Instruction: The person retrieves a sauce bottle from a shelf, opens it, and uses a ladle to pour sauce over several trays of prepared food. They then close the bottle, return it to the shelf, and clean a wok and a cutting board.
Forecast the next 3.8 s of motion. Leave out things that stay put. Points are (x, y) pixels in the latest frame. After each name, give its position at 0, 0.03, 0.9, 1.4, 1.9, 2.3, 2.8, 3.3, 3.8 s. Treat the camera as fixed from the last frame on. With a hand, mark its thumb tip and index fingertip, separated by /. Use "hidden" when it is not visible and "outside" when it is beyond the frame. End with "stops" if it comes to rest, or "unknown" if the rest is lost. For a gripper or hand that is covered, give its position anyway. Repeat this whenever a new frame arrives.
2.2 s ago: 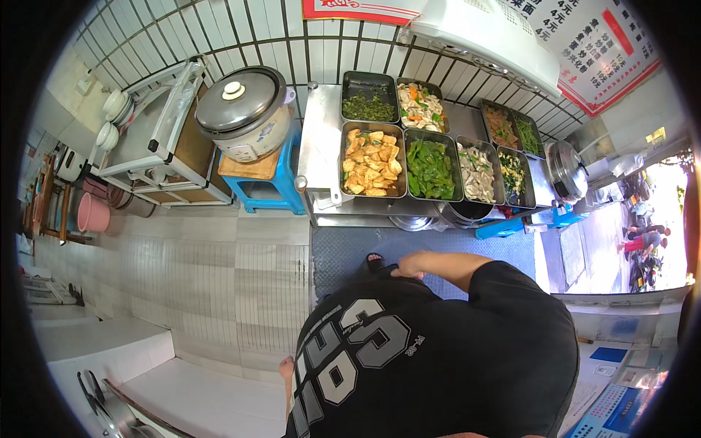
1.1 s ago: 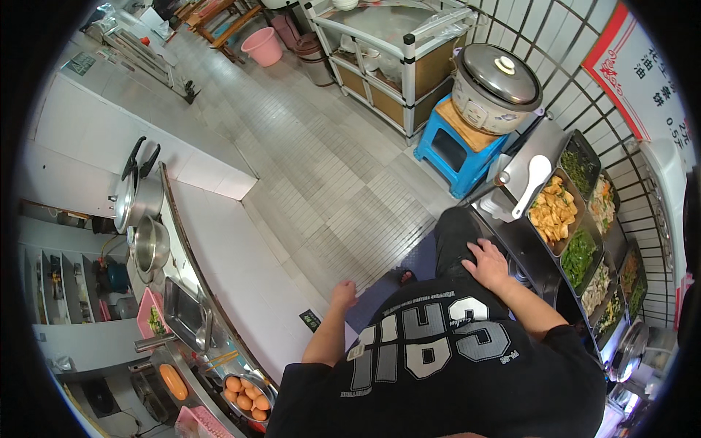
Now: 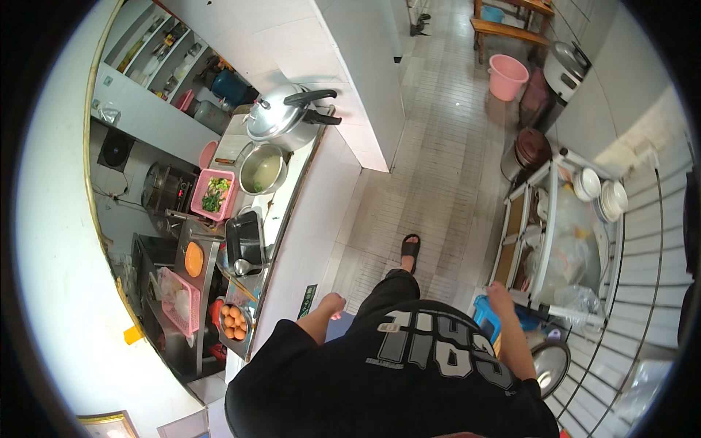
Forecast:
left hand: (342, 301)/(342, 309) (344, 297)/(344, 304) (360, 133)/(345, 144) (356, 143)/(349, 153) (376, 127)/(380, 133) (365, 88)/(367, 94) (304, 85)/(306, 90) (281, 91)/(285, 93) (227, 113)/(229, 116)
right hand: (486, 291)/(490, 286) (490, 285)/(493, 279) (512, 132)/(515, 133) (472, 74)/(476, 75) (445, 48)/(450, 50) (334, 19)/(335, 22) (314, 37)/(317, 40) (239, 43)/(238, 46) (186, 24)/(188, 25)

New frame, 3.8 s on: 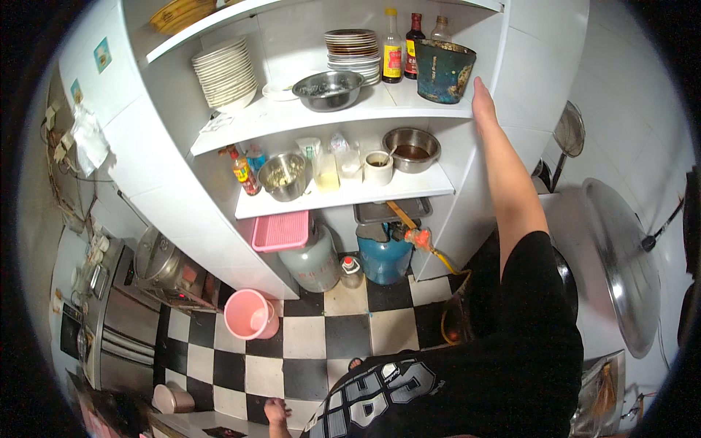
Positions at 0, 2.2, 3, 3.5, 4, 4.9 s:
sauce bottle with red label: (440, 33) (456, 100) outside outside hidden hidden
left hand: (277, 396)/(278, 395) (337, 367)/(332, 370) outside unknown
right hand: (475, 77)/(476, 80) (429, 110)/(427, 99) (308, 432)/(275, 429) outside outside unknown

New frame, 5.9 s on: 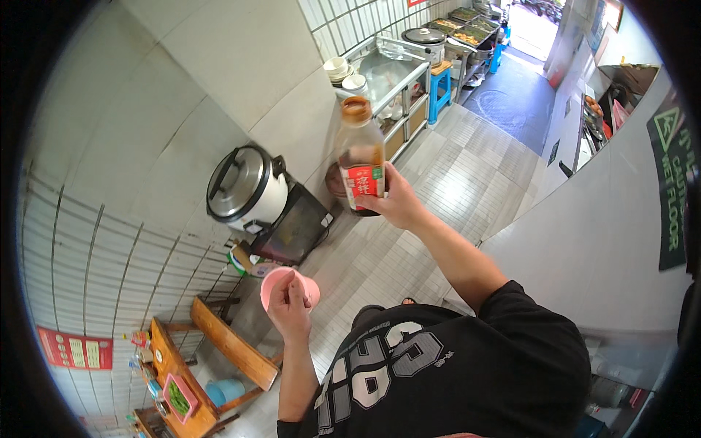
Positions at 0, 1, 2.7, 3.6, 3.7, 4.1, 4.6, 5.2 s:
sauce bottle with red label: (361, 160) (461, 66) (549, 32) (487, 28) (483, 29) (469, 31) (460, 32) (461, 34)
steel ladle: hidden (583, 74) (605, 150) (512, 14) (510, 11) outside outside outside
left hand: (294, 278)/(292, 271) (470, 82)/(469, 70) (547, 33)/(548, 27) (489, 33)/(485, 29) (487, 33)/(481, 30) (472, 36)/(466, 32) (464, 36)/(458, 33) (465, 37)/(459, 34)
right hand: (351, 212)/(359, 174) (465, 84)/(468, 75) (615, 139)/(619, 143) (521, 26)/(517, 28) (514, 25)/(510, 27) (491, 18)/(488, 20) (478, 17)/(475, 20) (473, 15)/(471, 19)

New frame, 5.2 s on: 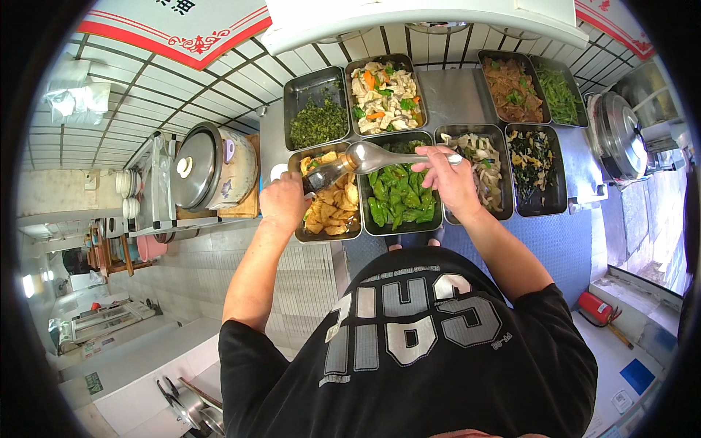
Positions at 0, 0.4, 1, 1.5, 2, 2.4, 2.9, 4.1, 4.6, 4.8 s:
sauce bottle with red label: (323, 175) (321, 173) (319, 174) (317, 176) (323, 168) (305, 181) (273, 243) (268, 248) (267, 258) (268, 255)
steel ladle: (392, 158) (390, 155) (384, 156) (383, 159) (391, 147) (416, 110) (393, 88) (391, 82) (412, 75) (414, 73)
left hand: (308, 201)/(292, 185) (304, 197)/(289, 181) (293, 193)/(287, 183) (295, 200)/(284, 185) (315, 194)/(296, 182) (315, 202)/(296, 200) (293, 253)/(275, 260) (289, 255)/(269, 259) (287, 265)/(271, 272) (288, 261)/(270, 267)
right hand: (432, 148)/(417, 152) (427, 144)/(413, 148) (422, 146)/(408, 150) (421, 147)/(407, 151) (444, 136)/(428, 138) (460, 108)/(449, 108) (424, 78)/(419, 80) (426, 73)/(419, 75) (451, 71)/(444, 70) (453, 72)/(446, 71)

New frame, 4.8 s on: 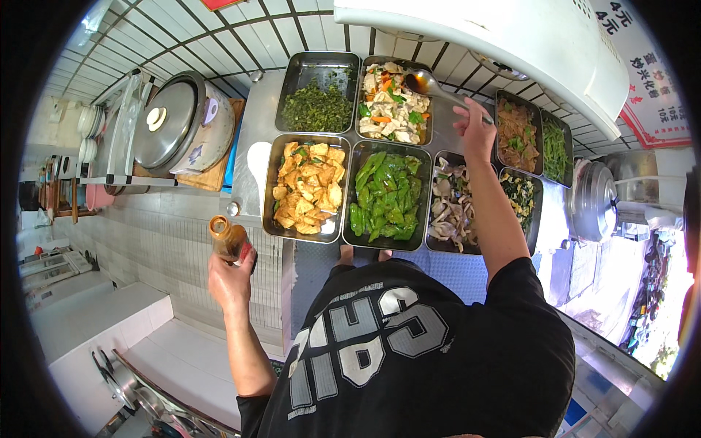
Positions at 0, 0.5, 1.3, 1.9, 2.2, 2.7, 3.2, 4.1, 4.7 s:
sauce bottle with red label: (230, 242) (233, 242) (234, 238) (231, 243) (240, 229) (313, 167) stops
steel ladle: (435, 90) (433, 97) (411, 120) (414, 97) (420, 118) (380, 142) (381, 150) stops
left hand: (251, 254)/(230, 256) (254, 254)/(232, 256) (256, 251)/(234, 251) (253, 253)/(231, 254) (259, 244)/(237, 242) (303, 191)/(285, 179) (296, 189)/(280, 175) (287, 185)/(274, 166) (277, 171)/(276, 169)
right hand: (475, 103)/(466, 99) (472, 111)/(463, 106) (448, 130)/(439, 127) (439, 113)/(436, 106) (444, 141)/(440, 130) (440, 144)/(425, 142) (429, 150)/(414, 151) (426, 153)/(409, 153) (423, 153)/(406, 154)

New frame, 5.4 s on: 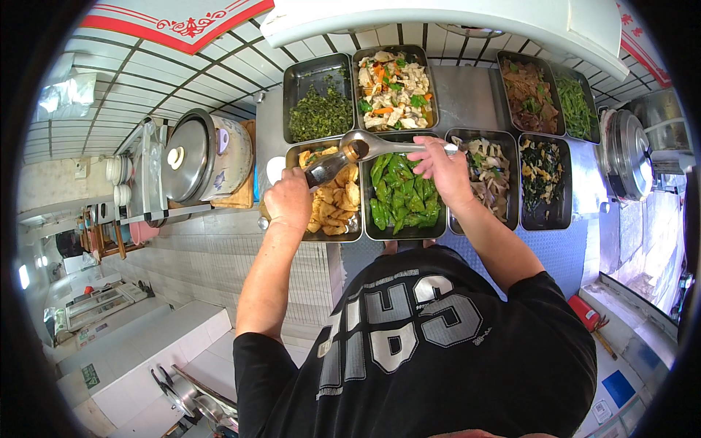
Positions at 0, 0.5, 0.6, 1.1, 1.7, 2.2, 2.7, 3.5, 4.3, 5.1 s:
sauce bottle with red label: (326, 168) (312, 161) (302, 170) (271, 221) (267, 235) stops
steel ladle: (384, 147) (436, 114) (440, 114) (436, 66) (407, 53) (395, 72) (428, 103) (422, 91) (419, 90) (387, 105)
left hand: (309, 191)/(294, 180) (322, 187)/(300, 183) (315, 194)/(294, 193) (292, 235)/(272, 241) (288, 248)/(270, 252) stops
right hand: (429, 136)/(415, 140) (475, 117)/(466, 115) (477, 117)/(468, 116) (465, 61)/(458, 65) (432, 45)/(427, 50) (418, 62)/(414, 63) (456, 96)/(449, 96) (427, 103)/(432, 110) (439, 110)/(436, 104) (404, 119)/(400, 110)

